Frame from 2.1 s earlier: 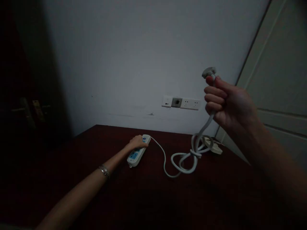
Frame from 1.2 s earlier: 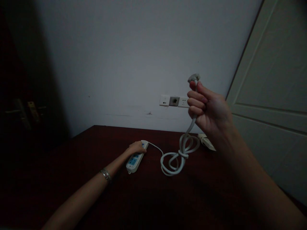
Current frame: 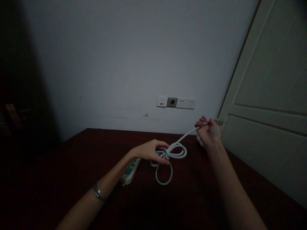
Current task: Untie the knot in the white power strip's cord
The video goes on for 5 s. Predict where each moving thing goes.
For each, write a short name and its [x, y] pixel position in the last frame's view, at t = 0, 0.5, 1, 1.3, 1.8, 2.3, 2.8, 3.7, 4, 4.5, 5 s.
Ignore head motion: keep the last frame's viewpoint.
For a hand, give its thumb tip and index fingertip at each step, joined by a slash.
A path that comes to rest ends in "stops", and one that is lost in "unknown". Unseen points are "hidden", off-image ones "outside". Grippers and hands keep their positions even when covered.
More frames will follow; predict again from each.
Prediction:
white power cord with plug: [167, 154] [163, 149] [165, 147] [162, 143] [162, 143] [161, 145] [161, 146] [162, 145] [163, 147] [160, 147] [159, 144]
left hand: [169, 165]/[173, 154] [161, 155]/[161, 145] [156, 146]/[167, 141] [154, 139]/[162, 132] [157, 138]/[158, 137] [156, 141]/[158, 140] [154, 142]/[158, 141] [157, 140]/[158, 140] [158, 144]/[158, 146] [156, 140]/[156, 140] [157, 139]/[157, 139]
right hand: [210, 120]/[206, 118] [191, 119]/[187, 123] [170, 126]/[161, 132] [165, 129]/[159, 132] [161, 138]/[161, 137] [161, 140]/[161, 139] [167, 137]/[165, 140] [163, 140]/[162, 137] [162, 140]/[161, 138] [160, 143]/[159, 136] [160, 139]/[161, 135]

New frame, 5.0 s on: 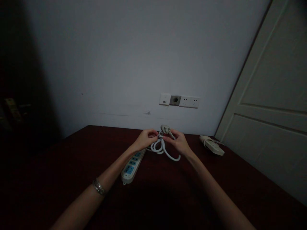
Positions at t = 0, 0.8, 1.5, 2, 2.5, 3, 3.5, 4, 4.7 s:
white power cord with plug: [161, 143] [159, 142] [157, 144] [162, 147] [157, 145] [157, 146] [156, 154] [157, 146] [161, 147]
left hand: [159, 137]/[159, 137] [156, 137]/[155, 135] [154, 141]/[156, 140] [158, 142]/[161, 143] [155, 139]/[156, 139] [154, 138]/[154, 139] [151, 148]/[152, 150] [153, 142]/[153, 140] [162, 134]/[156, 142]
right hand: [163, 138]/[163, 134] [161, 139]/[161, 134] [161, 141]/[163, 140] [166, 141]/[165, 139] [169, 146]/[170, 147] [161, 146]/[163, 141] [161, 152]/[161, 148] [165, 149]/[165, 145] [167, 144]/[166, 140]

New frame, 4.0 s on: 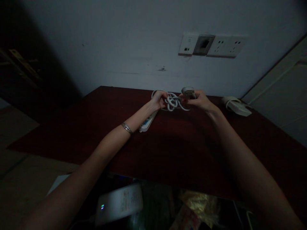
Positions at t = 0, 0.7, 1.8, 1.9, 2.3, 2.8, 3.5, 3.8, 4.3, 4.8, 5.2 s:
white power cord with plug: [172, 102] [177, 101] [181, 100] [181, 100] [177, 99] [178, 99] [175, 98] [176, 98] [176, 100] [175, 104] [175, 105]
left hand: [167, 98]/[167, 96] [179, 87]/[172, 97] [183, 94]/[183, 93] [183, 94]/[183, 94] [177, 92]/[179, 92] [177, 91]/[178, 91] [177, 91]/[178, 90] [177, 87]/[175, 89] [180, 85]/[179, 84] [174, 94]/[181, 92] [176, 96]/[182, 93]
right hand: [182, 103]/[182, 100] [186, 97]/[185, 93] [185, 89]/[188, 84] [184, 89]/[187, 84] [211, 71]/[192, 80] [224, 62]/[203, 70] [204, 70]/[196, 73] [192, 83]/[190, 71] [183, 94]/[181, 86] [184, 99]/[184, 91] [185, 100]/[186, 89]

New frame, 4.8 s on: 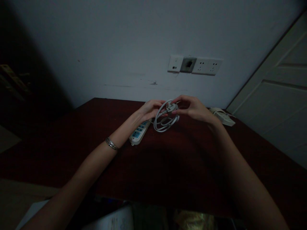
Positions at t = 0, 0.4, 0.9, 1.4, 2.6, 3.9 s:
white power cord with plug: [166, 117] [166, 118] [167, 119] [167, 120] [174, 130] hidden
left hand: [164, 108]/[171, 106] [166, 109]/[172, 107] [168, 111]/[174, 109] [166, 112]/[173, 109] [158, 96]/[158, 84] [145, 127]/[142, 112]
right hand: [173, 113]/[173, 105] [174, 114]/[174, 104] [174, 114]/[178, 110] [177, 114]/[179, 111] [173, 105]/[169, 114] unknown

